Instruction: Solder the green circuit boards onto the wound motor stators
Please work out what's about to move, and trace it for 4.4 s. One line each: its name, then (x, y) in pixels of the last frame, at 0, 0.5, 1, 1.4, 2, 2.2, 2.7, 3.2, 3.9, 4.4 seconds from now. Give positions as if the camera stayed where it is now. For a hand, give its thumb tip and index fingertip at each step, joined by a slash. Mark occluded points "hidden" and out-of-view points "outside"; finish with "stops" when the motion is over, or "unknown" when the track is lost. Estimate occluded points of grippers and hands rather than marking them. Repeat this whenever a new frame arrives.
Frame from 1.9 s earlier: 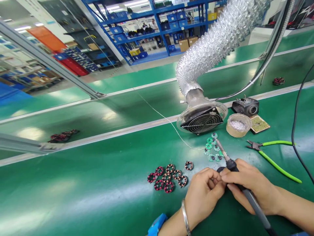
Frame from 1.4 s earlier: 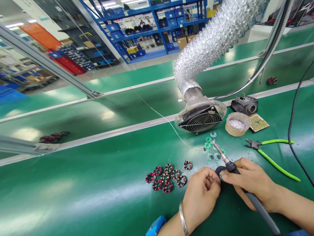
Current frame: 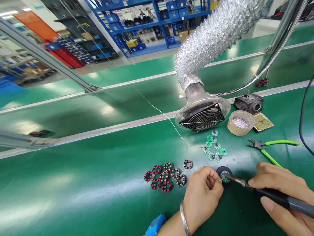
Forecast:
soldering iron: (277, 198) (258, 187) (252, 184) (251, 184) (245, 183) (245, 181) (249, 177) (250, 181) (249, 178) (250, 185)
stator with green circuit board attached: (225, 177) (226, 177) (229, 176) (228, 177) (224, 178) (227, 177) (232, 209) (228, 206) stops
copper-wound motor stator: (188, 164) (188, 164) (188, 164) (188, 164) (188, 164) (188, 164) (188, 164) (191, 167) (221, 177) (224, 178)
left hand: (218, 181)/(220, 186) (219, 180)/(221, 186) (220, 180)/(222, 183) (221, 180)/(224, 185) (219, 186)/(225, 174) (223, 183)/(229, 183) (235, 216)/(233, 213) (192, 171)/(194, 162) (225, 185)/(224, 175) (214, 181)/(218, 185)
right hand: (263, 193)/(250, 189) (239, 179)/(229, 169) (235, 181)/(227, 172) (235, 181)/(227, 173) (230, 182)/(222, 174) (231, 181)/(224, 171) (236, 170)/(227, 165) (236, 172)/(227, 167) (237, 170)/(227, 164) (237, 177)/(229, 175)

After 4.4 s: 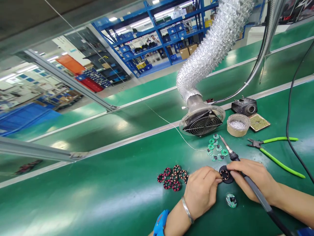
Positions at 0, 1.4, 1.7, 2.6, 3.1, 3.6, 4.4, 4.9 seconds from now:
soldering iron: (246, 178) (239, 179) (238, 176) (239, 176) (242, 169) (244, 163) (237, 163) (239, 161)
bunch of four wound stators: (210, 101) (210, 101) (210, 101) (210, 101) (210, 101) (163, 115) (167, 150) (167, 150)
left hand: (216, 178)/(220, 181) (217, 182)/(215, 184) (220, 184)/(221, 190) (224, 176)/(218, 184) (166, 126)/(164, 123) (173, 118)/(171, 118) (206, 177)/(210, 174) (212, 168)/(216, 167)
right hand: (236, 173)/(227, 171) (231, 178)/(221, 173) stops

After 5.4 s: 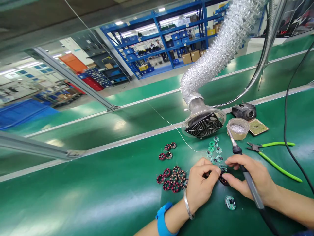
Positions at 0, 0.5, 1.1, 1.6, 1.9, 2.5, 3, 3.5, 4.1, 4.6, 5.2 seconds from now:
soldering iron: (246, 174) (246, 180) (240, 181) (238, 180) (240, 179) (245, 183) (260, 195) (257, 193) (256, 180) (239, 180) (239, 186)
round green circuit board: (223, 168) (223, 170) (225, 182) (226, 181) (226, 180) (225, 178) (226, 178) (226, 178) (226, 179) (225, 180) hidden
left hand: (219, 169)/(222, 178) (218, 174)/(224, 178) (221, 186)/(222, 181) (221, 182)/(222, 183) (221, 181)/(222, 185) (217, 181)/(220, 184) (217, 181)/(220, 184) (218, 181)/(220, 183) (216, 180)/(219, 183) (220, 184)/(223, 186) (219, 179)/(220, 188)
right hand: (227, 172)/(228, 162) (232, 173)/(226, 168) (231, 181)/(222, 177) (230, 179)/(219, 177) (232, 178)/(220, 174) (239, 181)/(223, 177) (252, 195)/(240, 190) (249, 189)/(238, 185) (241, 178)/(230, 167) (228, 176)/(219, 172) (231, 181)/(218, 177)

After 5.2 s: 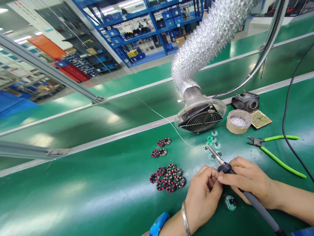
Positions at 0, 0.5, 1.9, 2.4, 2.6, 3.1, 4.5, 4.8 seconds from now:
soldering iron: (242, 188) hidden (239, 186) (266, 188) (263, 189) stops

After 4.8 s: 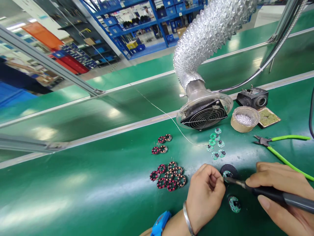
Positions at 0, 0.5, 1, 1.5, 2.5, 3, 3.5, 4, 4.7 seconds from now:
soldering iron: (276, 195) (276, 196) (277, 196) (278, 180) (249, 179) (246, 181) (247, 189) (271, 189) (277, 194)
left hand: (218, 180)/(220, 185) (219, 179)/(221, 185) (219, 180)/(221, 185) (227, 189)/(224, 178) (227, 184)/(227, 186) (224, 181)/(222, 183) (227, 179)/(222, 183) (222, 180)/(222, 185) (222, 181)/(223, 186)
right hand: (258, 191)/(247, 187) (260, 192)/(247, 189) (260, 190)/(248, 189) (255, 170)/(247, 160) (237, 183)/(227, 175) (235, 181)/(225, 178) (237, 183)/(224, 182) (253, 185)/(237, 169) (262, 192)/(248, 188)

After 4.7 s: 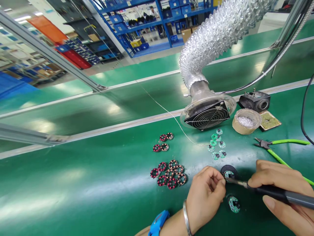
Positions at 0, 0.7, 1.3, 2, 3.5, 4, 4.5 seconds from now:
soldering iron: (278, 194) (283, 191) (259, 183) (253, 182) hidden hidden (255, 175)
stator with green circuit board attached: (234, 205) (234, 205) (234, 205) (234, 205) (203, 194) (151, 95) (144, 110)
copper-wound motor stator: (229, 177) (229, 177) (234, 176) (228, 178) (204, 189) (149, 91) (148, 107)
round green circuit board: (229, 176) (229, 177) (235, 175) (229, 177) (203, 187) (149, 93) (149, 106)
left hand: (222, 181)/(223, 187) (221, 181)/(222, 187) (225, 182)/(226, 181) (219, 181)/(224, 180) (216, 208)/(201, 183) (166, 104)/(163, 95) (181, 191)/(187, 176)
right hand: (262, 192)/(249, 187) (266, 189)/(252, 182) (240, 179)/(232, 173) (235, 181)/(228, 173) unknown

